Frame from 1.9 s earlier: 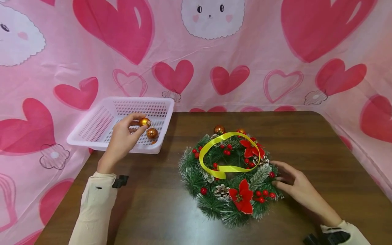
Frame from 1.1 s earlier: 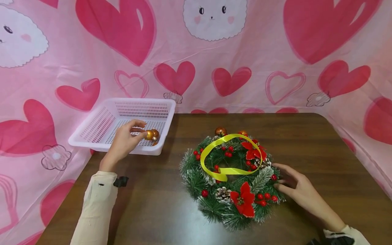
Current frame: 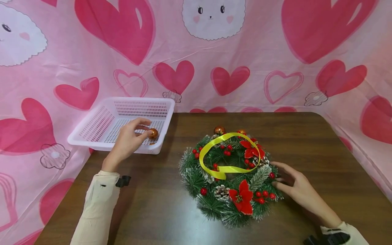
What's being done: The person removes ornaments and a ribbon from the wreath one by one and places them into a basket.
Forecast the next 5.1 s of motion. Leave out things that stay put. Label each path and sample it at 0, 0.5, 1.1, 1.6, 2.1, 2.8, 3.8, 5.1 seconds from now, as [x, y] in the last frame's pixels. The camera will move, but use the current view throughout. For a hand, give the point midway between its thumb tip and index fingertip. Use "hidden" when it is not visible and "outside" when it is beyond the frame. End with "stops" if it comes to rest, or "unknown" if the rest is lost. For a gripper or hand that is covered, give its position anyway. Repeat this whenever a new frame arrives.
left hand: [150, 128] [156, 130] [165, 133] [176, 135] [196, 131] [204, 130] [215, 131] [214, 129]

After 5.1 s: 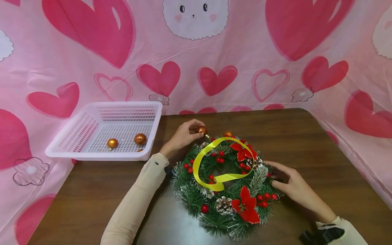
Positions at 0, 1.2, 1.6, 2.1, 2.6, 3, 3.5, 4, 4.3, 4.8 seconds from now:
shiny copper ball ornament: [202, 131] [202, 129] [203, 129] [202, 127] [199, 123] [197, 121] [193, 122] [180, 123] [172, 126] [156, 129]
left hand: [204, 131] [204, 129] [205, 129] [204, 127] [200, 123] [198, 119] [193, 120] [180, 121] [171, 125] [156, 128]

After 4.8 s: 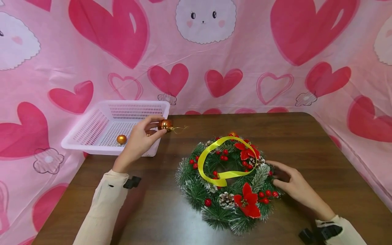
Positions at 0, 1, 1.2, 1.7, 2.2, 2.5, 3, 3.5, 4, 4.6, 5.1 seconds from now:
shiny copper ball ornament: [165, 126] [137, 124] [135, 124] [132, 126] [131, 129] [131, 130] [138, 141] stops
left hand: [164, 125] [135, 123] [133, 123] [130, 125] [130, 127] [130, 128] [131, 130] [133, 128] [141, 126] [155, 128] [170, 126]

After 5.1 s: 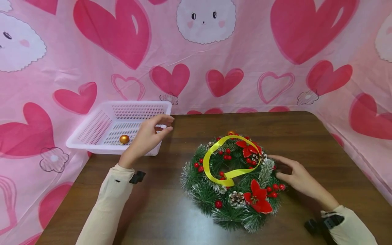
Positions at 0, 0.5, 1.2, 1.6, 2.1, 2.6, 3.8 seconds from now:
glittery gold ball ornament: [231, 133] [231, 133] [231, 133] [231, 133] [231, 133] [213, 136] [206, 128]
green Christmas wreath: [232, 181] [232, 183] [234, 186] stops
left hand: [172, 125] [187, 121] [200, 121] [205, 125] [212, 134] [214, 141] [209, 135]
right hand: [273, 166] [271, 163] [268, 159] [266, 157] stops

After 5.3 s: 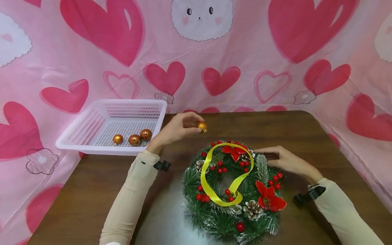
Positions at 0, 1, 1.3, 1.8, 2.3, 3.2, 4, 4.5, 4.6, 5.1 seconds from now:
glittery gold ball ornament: [202, 127] [180, 125] [169, 127] [145, 130] [122, 132] [113, 136] [115, 137] [127, 142] stops
left hand: [202, 127] [180, 126] [169, 129] [144, 129] [120, 132] [109, 137] [111, 137] stops
right hand: [261, 158] [267, 156] [267, 160] stops

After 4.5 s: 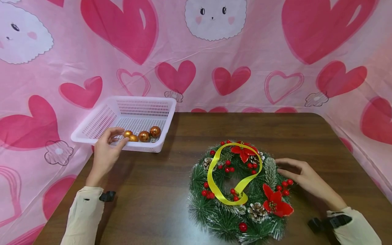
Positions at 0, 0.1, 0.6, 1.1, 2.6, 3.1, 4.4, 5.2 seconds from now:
yellow satin ribbon: [220, 148] [220, 148] [220, 148] [220, 148] [224, 136] [226, 138] [205, 115] [178, 102]
left hand: [123, 135] [123, 135] [124, 135] [161, 148] [208, 174] [202, 173] [179, 149] [148, 131]
right hand: [277, 167] [277, 167] [277, 166] [279, 156] [254, 158] [257, 152] [234, 126] [203, 116]

